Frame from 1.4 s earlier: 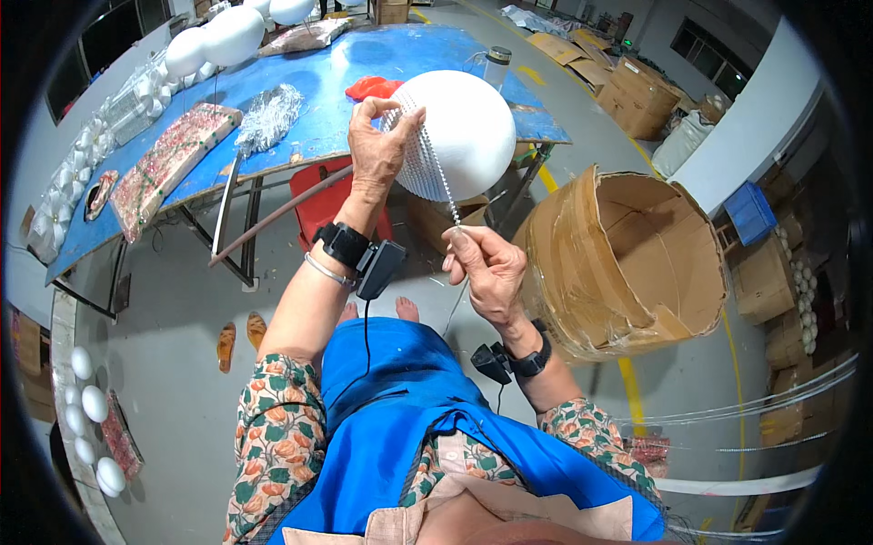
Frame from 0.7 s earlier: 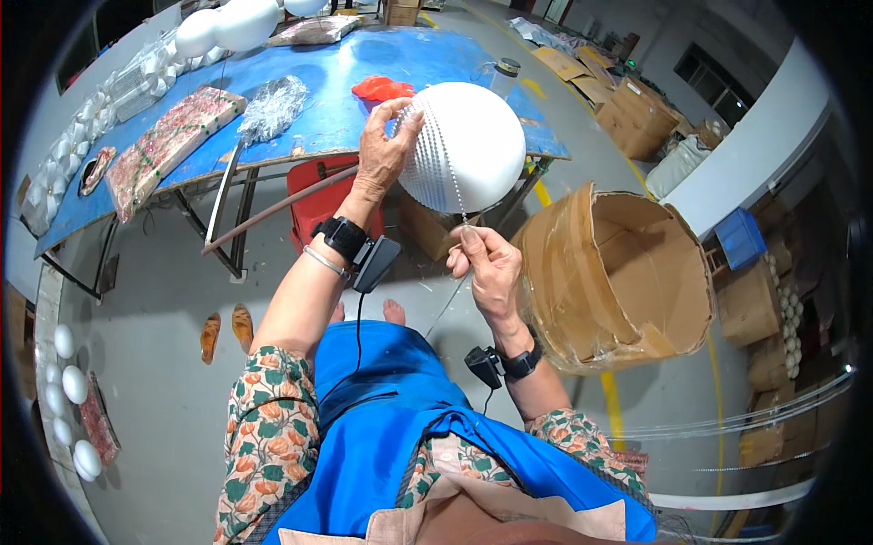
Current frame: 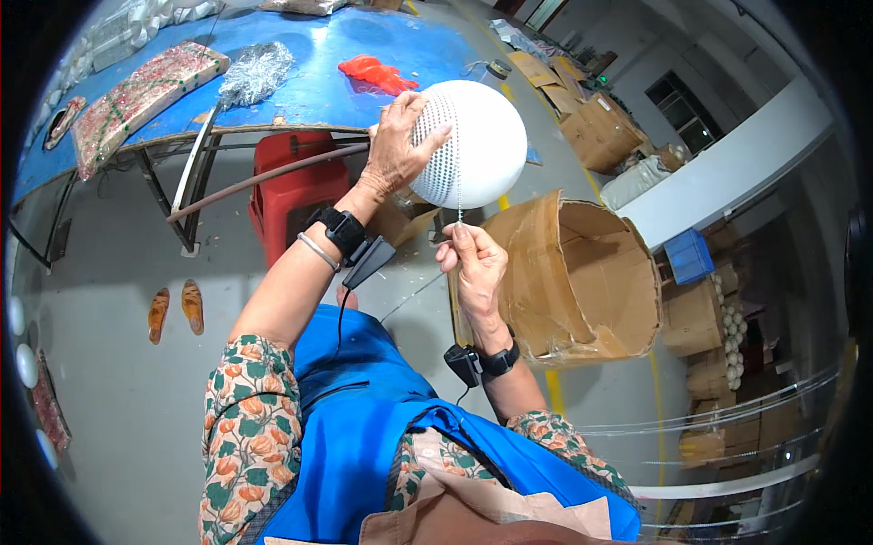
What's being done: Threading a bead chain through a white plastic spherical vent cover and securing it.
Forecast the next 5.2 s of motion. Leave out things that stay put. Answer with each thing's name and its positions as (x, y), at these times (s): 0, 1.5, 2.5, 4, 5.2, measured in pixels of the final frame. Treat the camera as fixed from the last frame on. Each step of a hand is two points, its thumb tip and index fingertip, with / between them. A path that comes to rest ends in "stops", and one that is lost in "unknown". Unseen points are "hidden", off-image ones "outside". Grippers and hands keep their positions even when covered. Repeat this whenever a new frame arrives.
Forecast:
left hand: (450, 132)/(428, 96) (435, 95)/(422, 96) (441, 105)/(417, 85) (448, 127)/(417, 87) (442, 92)/(422, 82)

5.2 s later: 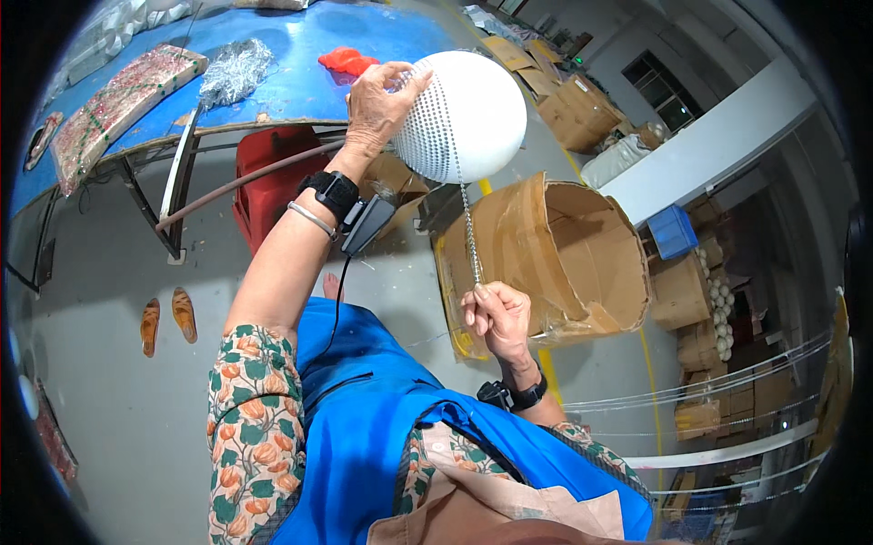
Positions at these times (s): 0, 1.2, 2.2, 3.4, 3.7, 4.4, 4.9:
white sphere: (458, 117) (445, 108) (450, 110) (441, 113) (441, 112) (439, 118) (439, 120)
silver bead chain: (464, 193) (443, 170) (447, 162) (456, 174) (454, 171) (465, 173) (458, 172)
left hand: (427, 78)/(407, 68) (405, 81)/(389, 74) (434, 112)/(380, 68) (414, 76)/(387, 83) (413, 69)/(382, 79) (423, 90)/(388, 86) (419, 90)/(384, 83)
right hand: (481, 290)/(467, 303) (458, 216)/(445, 228) (455, 184)/(441, 199) (477, 236)/(464, 248) (469, 217)/(455, 230) (483, 220)/(468, 233) (471, 209)/(457, 222)

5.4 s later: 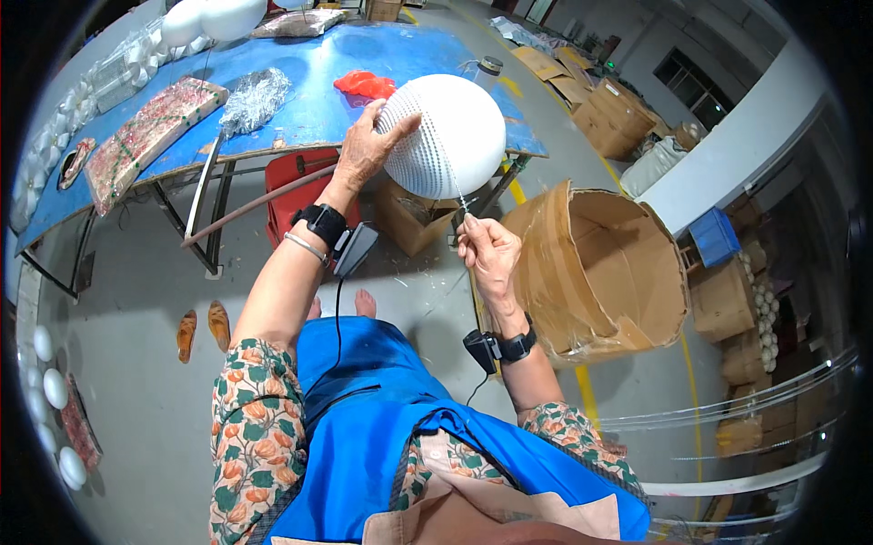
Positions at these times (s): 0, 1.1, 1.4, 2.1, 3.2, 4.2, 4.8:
white sphere: (442, 136) (447, 139) (447, 142) (450, 137) (451, 142) (454, 152) (452, 143)
silver bead chain: (456, 187) (460, 183) (464, 196) (459, 193) (458, 207) (455, 205) (459, 211)
left hand: (413, 121)/(384, 102) (417, 102)/(388, 97) (415, 102)/(395, 99) (421, 101)/(396, 93) (431, 116)/(397, 92) (438, 146)/(402, 102) (419, 93)/(398, 93)
right hand: (471, 218)/(460, 232) (471, 210)/(458, 222) (480, 244)/(466, 256) (470, 232)/(458, 243) (463, 262)/(452, 274) (458, 237)/(445, 250) (477, 293)/(465, 306)

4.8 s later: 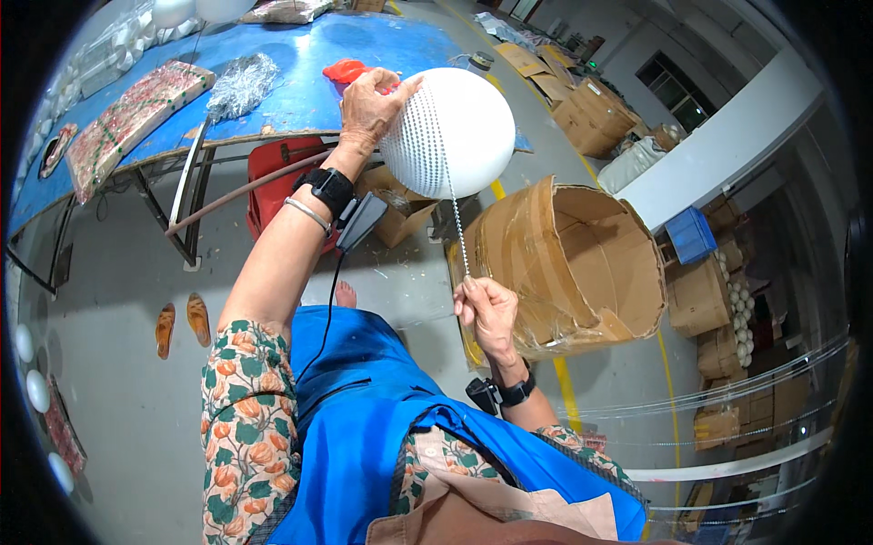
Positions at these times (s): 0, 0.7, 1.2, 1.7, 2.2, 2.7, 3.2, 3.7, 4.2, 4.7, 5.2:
silver bead chain: (453, 200) (453, 208) (448, 198) (449, 189) (449, 185) (462, 198) (467, 196) (453, 191) (457, 185) (452, 184) (451, 181)
left hand: (418, 82)/(395, 82) (425, 102)/(409, 107) (419, 81)/(399, 82) (427, 113)/(408, 95) (433, 110)/(417, 97) (421, 85)/(383, 74) (417, 76)/(388, 73) (414, 86)/(398, 93) (420, 74)/(390, 81) (417, 85)/(401, 85) (420, 98)/(389, 80)
right hand: (470, 282)/(458, 295) (466, 282)/(454, 294) (455, 247)/(442, 260) (453, 223)/(439, 237) (453, 209)/(440, 222) (487, 292)/(475, 305) (501, 293)/(489, 302) (470, 256)/(460, 268) (469, 243)/(460, 257) (462, 229)/(452, 244) unknown

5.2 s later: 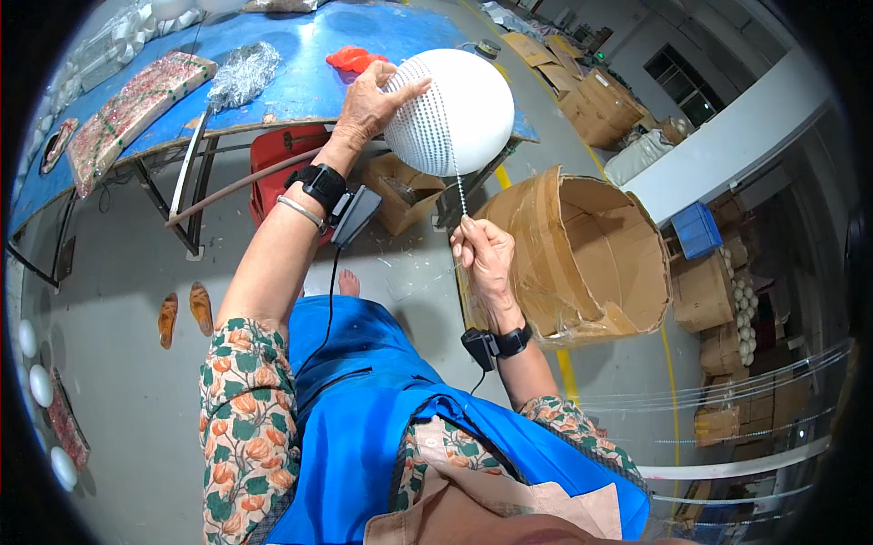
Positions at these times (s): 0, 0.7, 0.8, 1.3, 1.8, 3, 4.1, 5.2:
white sphere: (447, 113) (446, 113) (447, 109) (445, 115) (446, 120) (447, 128) stops
silver bead chain: (456, 172) (454, 168) (454, 167) (475, 182) (469, 184) (463, 176) (474, 198) (465, 196)
left hand: (425, 87)/(393, 69) (434, 105)/(386, 72) (430, 91)/(383, 70) (421, 65)/(377, 63) (413, 78)/(399, 97) (425, 79)/(403, 84) (439, 80)/(410, 78) (446, 99)/(403, 66)

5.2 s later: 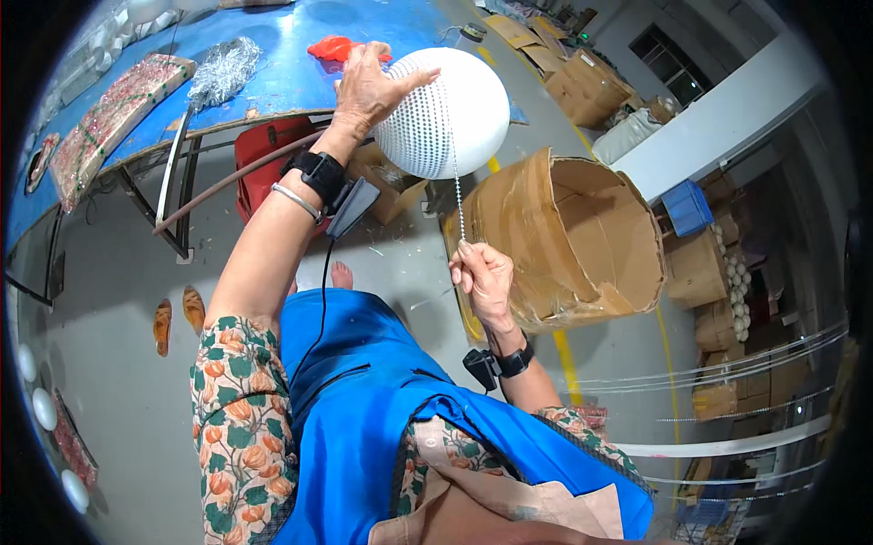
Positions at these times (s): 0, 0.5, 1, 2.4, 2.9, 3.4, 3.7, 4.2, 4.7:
silver bead chain: (457, 180) (455, 179) (457, 179) (454, 170) (455, 178) (459, 181) (455, 178) (454, 172) (447, 162)
left hand: (434, 82)/(388, 51) (431, 100)/(398, 83) (428, 60)/(404, 56) (430, 78)/(404, 77) (427, 61)/(386, 49) (424, 59)/(399, 65) (421, 57)/(395, 64) (412, 73)/(410, 63) (416, 62)/(393, 78)
right hand: (465, 246)/(454, 262) (463, 221)/(450, 236) (469, 247)/(453, 262) (462, 202)/(448, 218) (470, 258)/(453, 273) (471, 255)/(462, 276) (468, 244)/(461, 269) (468, 220)/(452, 236) (455, 192)/(440, 207)

